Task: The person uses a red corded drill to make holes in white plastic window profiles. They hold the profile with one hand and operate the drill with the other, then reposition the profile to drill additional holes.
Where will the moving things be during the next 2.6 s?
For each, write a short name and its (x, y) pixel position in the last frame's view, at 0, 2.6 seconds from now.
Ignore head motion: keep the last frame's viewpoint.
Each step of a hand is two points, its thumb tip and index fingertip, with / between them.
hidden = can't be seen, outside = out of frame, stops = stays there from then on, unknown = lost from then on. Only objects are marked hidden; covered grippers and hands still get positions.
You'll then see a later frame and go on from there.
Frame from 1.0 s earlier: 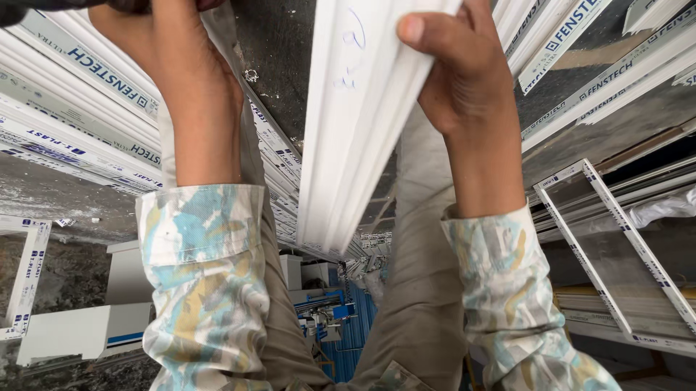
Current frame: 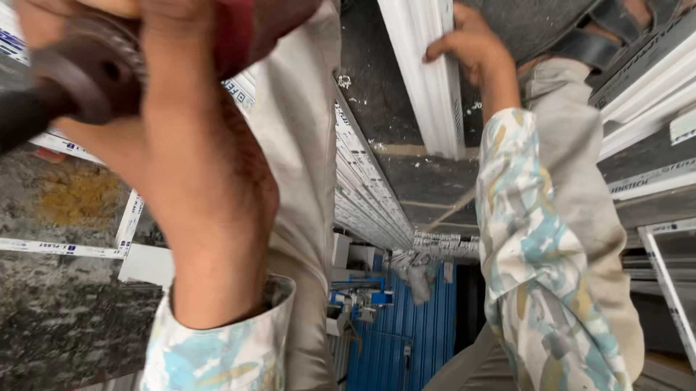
red corded drill: (228, 33) outside
right hand: (428, 62)/(427, 29) outside

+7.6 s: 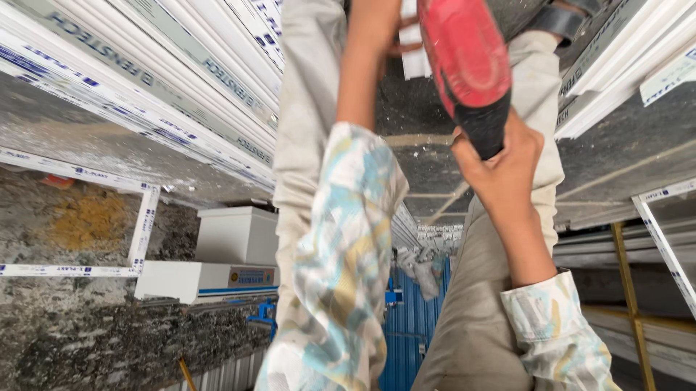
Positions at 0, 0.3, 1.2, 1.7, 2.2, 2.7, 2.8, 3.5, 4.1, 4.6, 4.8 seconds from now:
red corded drill: (468, 65) (446, 61) (381, 58) (398, 69) (395, 57) (436, 85) (433, 83) (406, 52) (418, 53) (402, 39) (400, 44)
white plastic window profile: (413, 38) (420, 41) (444, 52) stops
left hand: outside outside (369, 53)/(360, 22) (392, 57)/(379, 41) (377, 54)/(371, 19) (411, 24)/(387, 28) (420, 36)/(393, 36) (403, 59)/(410, 38) (412, 69)/(420, 46) (413, 71)/(420, 47) (422, 74)/(423, 53)
right hand: (459, 131)/(468, 123) (448, 136)/(474, 87) (372, 132)/(416, 65) (394, 131)/(433, 64) (395, 133)/(429, 60) (453, 137)/(465, 50) (445, 137)/(460, 57) (400, 109)/(433, 27) (401, 113)/(434, 30) (403, 114)/(437, 33) (413, 119)/(443, 34)

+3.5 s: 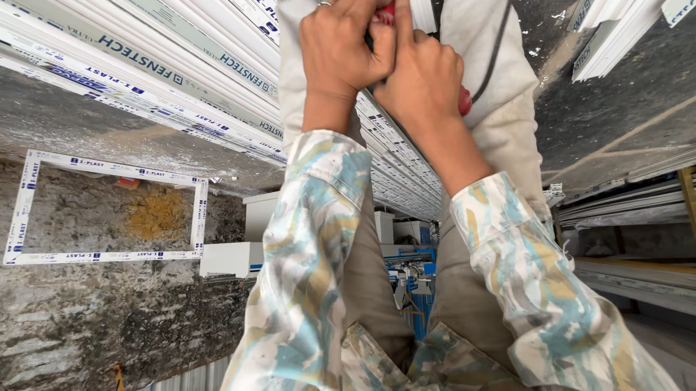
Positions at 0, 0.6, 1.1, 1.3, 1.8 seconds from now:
left hand: (379, 24)/(382, 3) (388, 31)/(391, 9) (389, 33)/(391, 9) (400, 34)/(398, 14) (397, 33)/(399, 14)
right hand: (390, 71)/outside (392, 74)/outside (395, 76)/outside (404, 79)/outside (406, 75)/outside

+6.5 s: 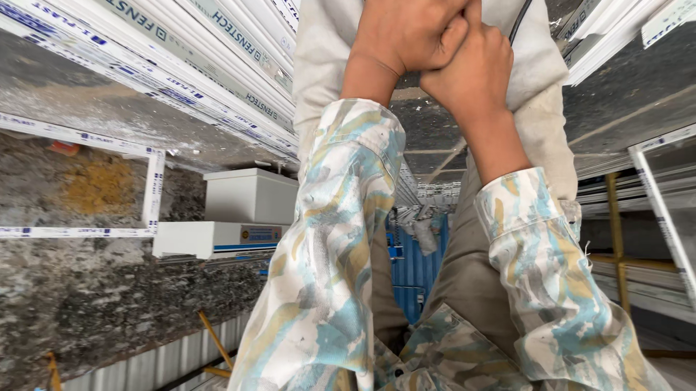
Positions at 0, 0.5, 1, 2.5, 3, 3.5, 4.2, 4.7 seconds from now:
red corded drill: hidden (430, 54) (431, 29) (422, 51) (398, 11) (415, 26) (415, 18) (424, 27)
right hand: (438, 55)/(451, 19) (430, 53)/(449, 16) (437, 73)/(458, 8) (413, 57)/(435, 42) (390, 51)/(412, 20) (404, 55)/(423, 14) (410, 69)/(422, 33) (457, 105)/(457, 1)

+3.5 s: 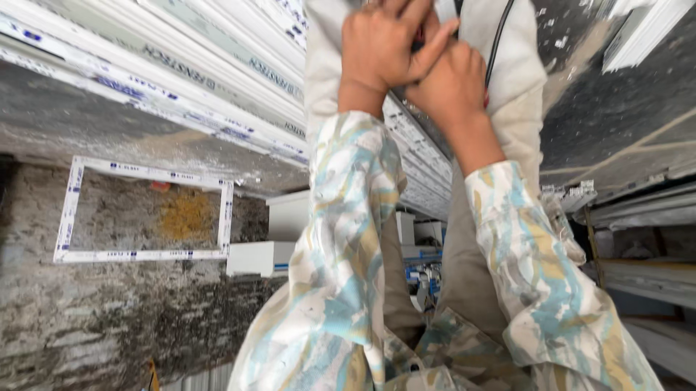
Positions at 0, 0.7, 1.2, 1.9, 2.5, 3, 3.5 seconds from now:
red corded drill: (415, 38) (410, 31) (411, 37) (424, 116) (414, 112) (432, 115) (200, 103)
right hand: (410, 66)/(420, 26) (417, 77)/(422, 43) (460, 104)/(435, 8) (465, 154)/(425, 129) (461, 146)/(417, 135) (526, 93)/(508, 61) outside

